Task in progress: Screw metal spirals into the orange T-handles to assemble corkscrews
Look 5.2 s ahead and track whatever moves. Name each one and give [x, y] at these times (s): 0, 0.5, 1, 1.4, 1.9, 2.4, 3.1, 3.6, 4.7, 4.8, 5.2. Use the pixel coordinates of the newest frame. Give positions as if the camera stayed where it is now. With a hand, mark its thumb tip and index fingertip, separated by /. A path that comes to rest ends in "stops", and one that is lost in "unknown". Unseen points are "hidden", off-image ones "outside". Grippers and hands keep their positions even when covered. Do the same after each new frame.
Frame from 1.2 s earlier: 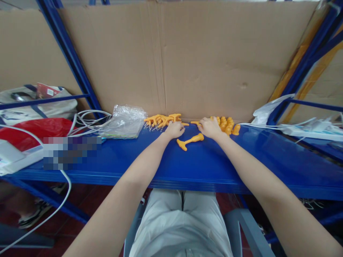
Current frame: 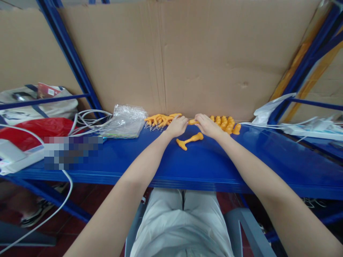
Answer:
orange plastic corkscrew sleeve: [193, 122] [196, 123] [197, 125] [196, 127] [201, 122] [215, 107] hidden hidden hidden hidden hidden
orange T-handle with metal spiral: [182, 144] [182, 144] [182, 144] [182, 144] [182, 144] [182, 144] [182, 144] [182, 144] [190, 125] stops
orange plastic corkscrew sleeve: [197, 137] [197, 137] [197, 137] [197, 137] [197, 137] [197, 137] [197, 137] [197, 137] [197, 124] stops
left hand: [186, 122]/[188, 125] [191, 124]/[191, 126] [193, 125]/[191, 127] [192, 128]/[190, 129] [191, 126]/[191, 126] [180, 122]/[183, 122] [184, 127]/[184, 128] [181, 129]/[181, 132] [190, 127]/[191, 126] [191, 126]/[193, 124] [191, 125]/[191, 126]
right hand: [195, 124]/[191, 122] [195, 125]/[192, 121] [195, 126]/[194, 123] [194, 128]/[193, 127] [201, 123]/[198, 121] [211, 108]/[213, 105] [232, 122]/[233, 122] [235, 123]/[233, 122] [195, 125]/[195, 124] stops

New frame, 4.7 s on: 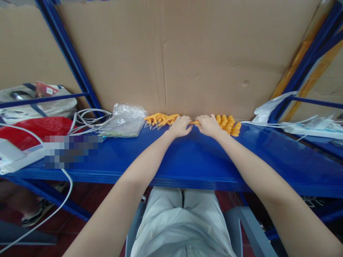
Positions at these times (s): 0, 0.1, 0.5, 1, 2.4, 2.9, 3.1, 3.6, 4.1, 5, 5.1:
orange plastic corkscrew sleeve: [197, 123] [196, 122] [196, 123] [196, 122] [197, 126] [206, 121] [207, 120] [208, 131] stops
left hand: [191, 125]/[191, 125] [191, 125]/[193, 123] [191, 124]/[191, 125] [193, 124]/[192, 125] [191, 127]/[190, 127] [183, 122]/[185, 123] [180, 121]/[184, 121] [183, 124]/[186, 125] [183, 129]/[183, 121] [175, 126]/[182, 125] [176, 126]/[182, 125]
right hand: [196, 124]/[195, 123] [195, 123]/[195, 123] [196, 123]/[194, 123] [198, 121]/[194, 119] [197, 127]/[195, 125] [205, 123]/[204, 119] [205, 121]/[205, 118] [206, 126]/[209, 126] stops

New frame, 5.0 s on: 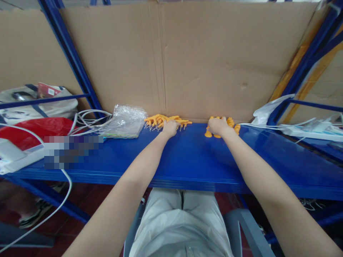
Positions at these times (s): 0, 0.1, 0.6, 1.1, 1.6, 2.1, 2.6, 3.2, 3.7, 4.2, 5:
orange plastic corkscrew sleeve: [208, 133] [207, 133] [204, 132] [202, 132] [205, 126] [203, 126] [198, 127] [198, 126] stops
left hand: [175, 128]/[182, 127] [176, 127]/[182, 127] [188, 123]/[185, 124] [188, 131]/[184, 133] [187, 131]/[184, 134] [188, 131]/[184, 134] [184, 128]/[186, 128] [184, 126]/[186, 125] stops
right hand: [209, 128]/[209, 127] [208, 128]/[208, 127] [204, 128]/[204, 126] [203, 127]/[203, 128] [206, 128]/[205, 123] [205, 126]/[200, 125] [199, 128]/[194, 124] [198, 128]/[194, 122] [199, 126]/[196, 118] [197, 126]/[198, 123] [197, 124]/[198, 123]

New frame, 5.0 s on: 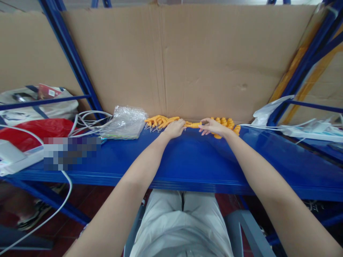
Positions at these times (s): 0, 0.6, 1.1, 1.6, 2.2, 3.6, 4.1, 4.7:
right hand: [197, 125]/[198, 124] [195, 122]/[200, 130] [198, 129]/[198, 125] [196, 120]/[200, 130] [196, 121]/[200, 130] [195, 118]/[200, 129] [198, 120]/[201, 127] [198, 119]/[199, 129]

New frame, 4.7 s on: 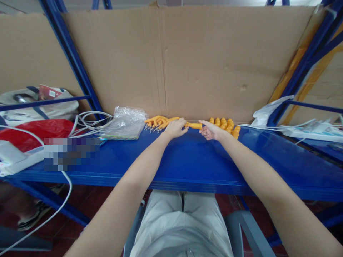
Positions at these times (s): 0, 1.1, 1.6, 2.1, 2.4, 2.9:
orange plastic corkscrew sleeve: [196, 126] [195, 125] [195, 126] [191, 130] [195, 130] [202, 120]
orange T-handle with metal spiral: [186, 125] [186, 125] [186, 125] [185, 122] [192, 126] [207, 109]
left hand: [187, 127]/[185, 126] [185, 127]/[184, 126] [186, 127]/[184, 126] [185, 127]/[186, 125] [188, 126]/[193, 124] [183, 127]/[188, 123]
right hand: [198, 120]/[199, 129] [196, 121]/[194, 127] [195, 122]/[195, 128] [190, 133]/[185, 130] [194, 133]/[191, 133] [202, 119]/[199, 116]

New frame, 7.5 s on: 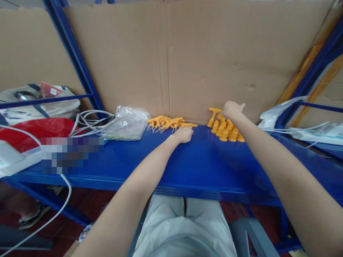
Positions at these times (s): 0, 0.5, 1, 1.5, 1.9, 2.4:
orange T-handle with metal spiral: [190, 126] [197, 128] [199, 131] [199, 131] [199, 131] [202, 131]
orange plastic corkscrew sleeve: [215, 128] [214, 129] [208, 136] [204, 137] [203, 136] [208, 128]
left hand: [190, 133]/[192, 137] [195, 136]/[199, 139] [183, 132]/[188, 130] [184, 132]/[186, 131] [190, 132]/[195, 131] [200, 140]/[201, 140]

